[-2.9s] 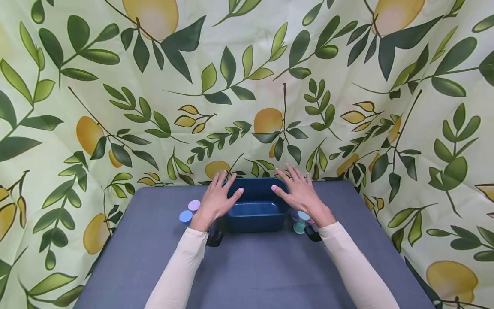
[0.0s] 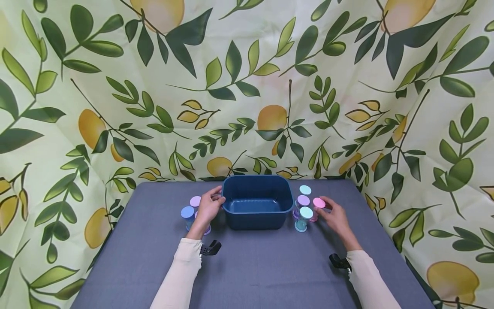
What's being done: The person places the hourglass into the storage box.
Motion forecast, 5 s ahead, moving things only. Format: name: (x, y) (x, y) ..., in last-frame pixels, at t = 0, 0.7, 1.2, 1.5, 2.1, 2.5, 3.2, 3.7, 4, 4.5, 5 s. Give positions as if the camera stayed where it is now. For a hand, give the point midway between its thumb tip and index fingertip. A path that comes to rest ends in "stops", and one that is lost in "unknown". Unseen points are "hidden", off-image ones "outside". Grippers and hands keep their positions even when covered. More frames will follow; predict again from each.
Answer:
pink hourglass: (316, 210) (324, 207) (325, 200) (325, 194) (314, 180) (301, 177) (278, 185) (265, 189) (257, 189) (249, 189) (242, 191)
right hand: (323, 204) (332, 201) (334, 193) (332, 187) (320, 172) (307, 169) (282, 178) (268, 183) (259, 184) (249, 183) (242, 186)

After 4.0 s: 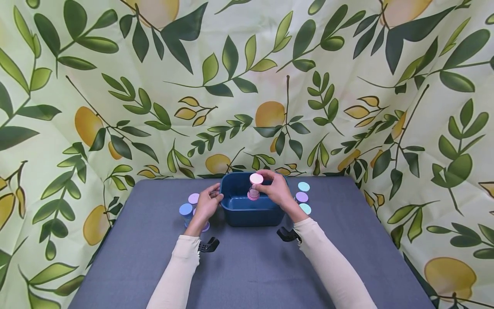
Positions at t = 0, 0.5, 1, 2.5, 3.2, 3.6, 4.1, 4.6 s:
pink hourglass: (255, 186) (246, 186) (240, 189) (237, 194) stops
right hand: (257, 181) (247, 181) (240, 184) (238, 190) (246, 181) (256, 179) (266, 180) (277, 176)

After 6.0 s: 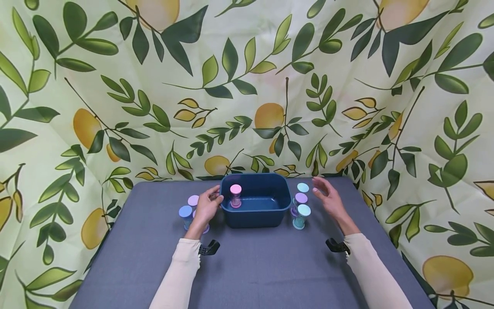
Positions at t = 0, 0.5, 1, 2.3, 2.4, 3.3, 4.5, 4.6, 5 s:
mint green hourglass: (303, 189) (303, 189) (303, 189) (308, 190) (310, 189) (317, 180) (300, 177) (298, 177) (286, 179)
right hand: (317, 184) (315, 188) (311, 191) (314, 186) (315, 185) (324, 175) (306, 171) (303, 171) (290, 172)

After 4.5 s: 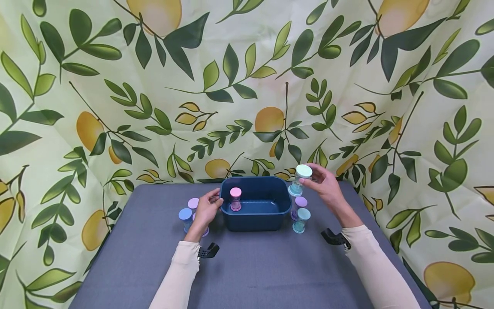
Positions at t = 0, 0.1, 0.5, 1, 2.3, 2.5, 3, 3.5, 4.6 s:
mint green hourglass: (299, 180) (297, 180) (285, 182) (270, 181) (254, 189) (252, 191) (251, 195) (250, 198) (250, 199)
right hand: (305, 174) (302, 174) (290, 175) (274, 175) (255, 186) (253, 188) (252, 192) (252, 195) (253, 196)

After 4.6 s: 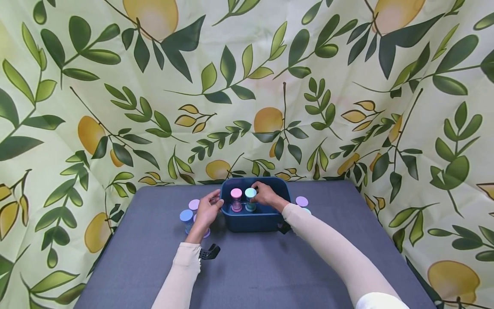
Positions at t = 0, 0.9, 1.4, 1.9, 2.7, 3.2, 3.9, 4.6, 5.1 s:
mint green hourglass: (306, 211) (306, 211) (306, 211) (306, 211) (306, 211) (306, 211) (306, 211) (290, 216) (292, 216)
right hand: (253, 197) (258, 191) (262, 192) (274, 192) (301, 195) (311, 200) (311, 209) (308, 214) (307, 215)

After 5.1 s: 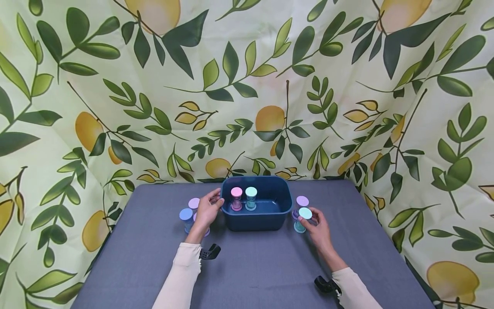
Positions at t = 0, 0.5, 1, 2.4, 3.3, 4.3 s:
mint green hourglass: (302, 220) (302, 220) (305, 224) (300, 198) (281, 188) (270, 187)
right hand: (308, 215) (307, 216) (310, 218) (306, 192) (286, 182) (272, 181)

